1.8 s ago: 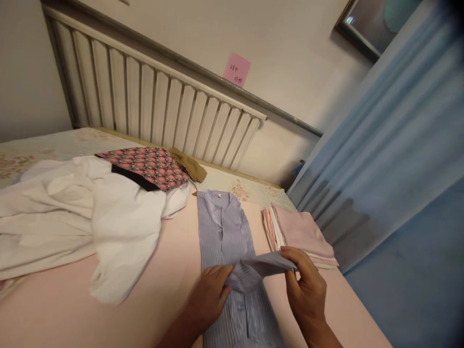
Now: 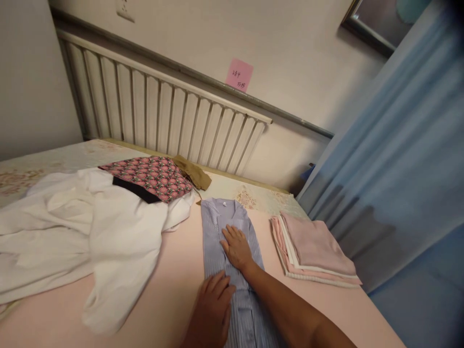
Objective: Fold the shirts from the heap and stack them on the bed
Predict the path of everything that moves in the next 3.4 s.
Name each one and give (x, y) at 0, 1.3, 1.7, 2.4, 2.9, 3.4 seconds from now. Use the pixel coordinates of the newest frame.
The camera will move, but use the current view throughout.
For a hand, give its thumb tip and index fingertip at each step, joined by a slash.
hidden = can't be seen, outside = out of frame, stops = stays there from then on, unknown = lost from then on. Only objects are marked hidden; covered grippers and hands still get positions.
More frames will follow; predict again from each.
left hand: (224, 304)/(238, 287) (221, 309)/(236, 298) stops

